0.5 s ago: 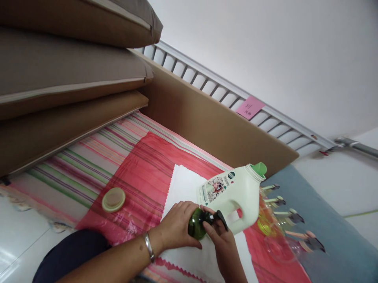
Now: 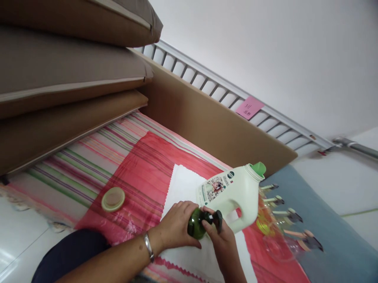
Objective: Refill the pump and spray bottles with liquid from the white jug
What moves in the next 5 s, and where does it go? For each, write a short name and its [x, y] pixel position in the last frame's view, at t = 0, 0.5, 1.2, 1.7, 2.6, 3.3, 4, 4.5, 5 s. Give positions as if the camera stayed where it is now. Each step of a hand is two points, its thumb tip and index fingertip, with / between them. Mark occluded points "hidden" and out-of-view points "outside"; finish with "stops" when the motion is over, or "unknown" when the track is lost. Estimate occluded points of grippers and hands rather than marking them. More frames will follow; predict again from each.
dark green pump bottle: [196, 224] [197, 224] [195, 226] [242, 265] [303, 281] outside outside stops
black pump head with tube: [216, 217] [215, 216] [217, 221] [291, 272] outside outside outside stops
left hand: [203, 249]/[202, 211] [202, 249]/[202, 212] [189, 242]/[199, 209] [195, 237]/[200, 209] [191, 231]/[197, 208] [179, 223]/[183, 209] unknown
right hand: [205, 219]/[205, 209] [203, 216]/[207, 211] [218, 228]/[214, 214] [295, 271]/[288, 262] [336, 272]/[339, 272] outside/[348, 282] [273, 265]/[269, 253] [270, 241]/[254, 224] [287, 256]/[264, 256]

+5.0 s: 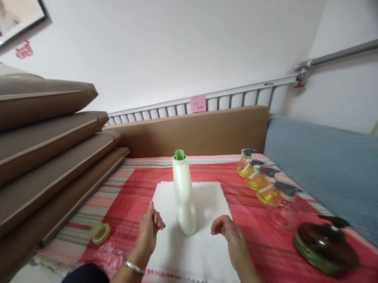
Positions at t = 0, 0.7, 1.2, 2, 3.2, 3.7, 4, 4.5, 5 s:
white jug with green spout: [184, 194] [184, 194] [184, 194] [184, 194] [184, 194] [184, 194] [184, 193] [172, 205] [175, 214]
left hand: [153, 202]/[155, 222] [151, 206]/[160, 218] [157, 218]/[153, 209] [165, 221]/[153, 200] [161, 234]/[157, 204] [183, 206]/[176, 198] [192, 199]/[188, 196] [161, 206]/[159, 206] [161, 219]/[161, 212]
right hand: [226, 216]/[215, 227] [218, 218]/[210, 235] [218, 235]/[211, 215] [208, 226]/[222, 205] [214, 231]/[218, 206] [213, 223]/[218, 206] [216, 227]/[216, 211] [212, 226]/[208, 216] [212, 227]/[208, 219]

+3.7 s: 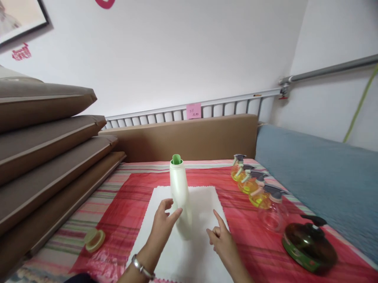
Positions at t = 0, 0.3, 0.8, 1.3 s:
white jug with green spout: [181, 197] [181, 198] [169, 209] [172, 218]
left hand: [180, 209]/[173, 201] [189, 202]/[184, 200] [159, 210]/[156, 210] [158, 222]/[159, 216]
right hand: [208, 226]/[213, 210] [211, 230]/[211, 215] [208, 230]/[204, 220] [208, 231]/[204, 223]

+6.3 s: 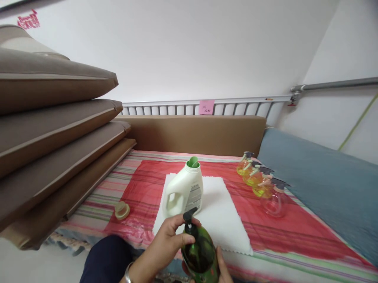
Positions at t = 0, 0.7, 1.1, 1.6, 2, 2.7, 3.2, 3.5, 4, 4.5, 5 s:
dark green pump bottle: hidden [200, 255] [199, 254] [198, 255] [197, 252] [198, 255] [200, 254] [200, 254] [199, 253] [202, 250] [205, 248]
black pump head with tube: [189, 218] [185, 217] [181, 218] [180, 221] [176, 220] [177, 216] [161, 207] [170, 215] [166, 211] [159, 220] [154, 221]
left hand: [195, 239]/[199, 226] [195, 233]/[193, 216] [192, 231]/[190, 216] [192, 234]/[193, 218] [193, 231]/[188, 219] [191, 224]/[190, 217] [171, 209]/[170, 206] [180, 222]/[181, 222] [184, 221]/[184, 221] [180, 211]/[181, 213] [171, 209]/[173, 210]

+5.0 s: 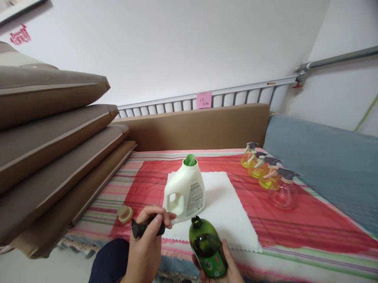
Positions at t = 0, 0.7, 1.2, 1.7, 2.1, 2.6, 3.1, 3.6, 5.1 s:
dark green pump bottle: [208, 248] [211, 250] [238, 234] [267, 216] [292, 202] [283, 191] [283, 186] [285, 183] [260, 170]
black pump head with tube: [144, 229] [134, 211] [165, 194] [175, 182] [193, 183] [195, 180] [194, 179] [195, 180] [192, 181]
white jug with green spout: [187, 190] [187, 190] [186, 190] [194, 189] [209, 192] [210, 192] [208, 190] stops
left hand: [162, 214]/[164, 215] [152, 197]/[154, 192] [174, 194]/[173, 184] [176, 186]/[183, 177] [188, 185]/[199, 174] [191, 181]/[201, 178] [190, 181]/[201, 174] [193, 182]/[203, 177] [189, 183]/[199, 175]

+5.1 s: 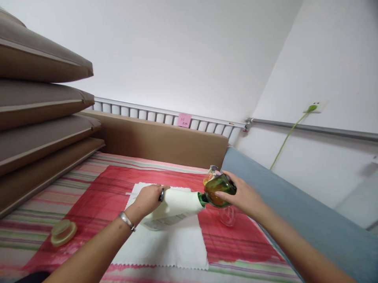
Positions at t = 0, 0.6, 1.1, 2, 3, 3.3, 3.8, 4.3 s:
dark green pump bottle: [220, 190] [201, 181] [169, 166] [157, 160] [162, 159] [166, 157] [194, 187] [158, 259]
black pump head with tube: [161, 195] [155, 194] [132, 198] [131, 200] [129, 202] [128, 203] [118, 199] [70, 212]
white jug with green spout: [174, 207] [168, 205] [152, 206] [152, 205] [153, 205] [153, 204] stops
left hand: [158, 196]/[170, 189] [152, 197]/[163, 193] [136, 202]/[140, 197] [134, 205]/[135, 201] [135, 208]/[136, 201] [134, 208]/[136, 201] [128, 202]/[130, 192] [89, 193]/[95, 181]
right hand: [217, 191]/[221, 172] [200, 190]/[195, 164] [166, 175]/[164, 152] [152, 169]/[152, 147] [159, 165]/[161, 143] [161, 161]/[167, 138] [204, 179]/[197, 179] [167, 245]/[159, 248]

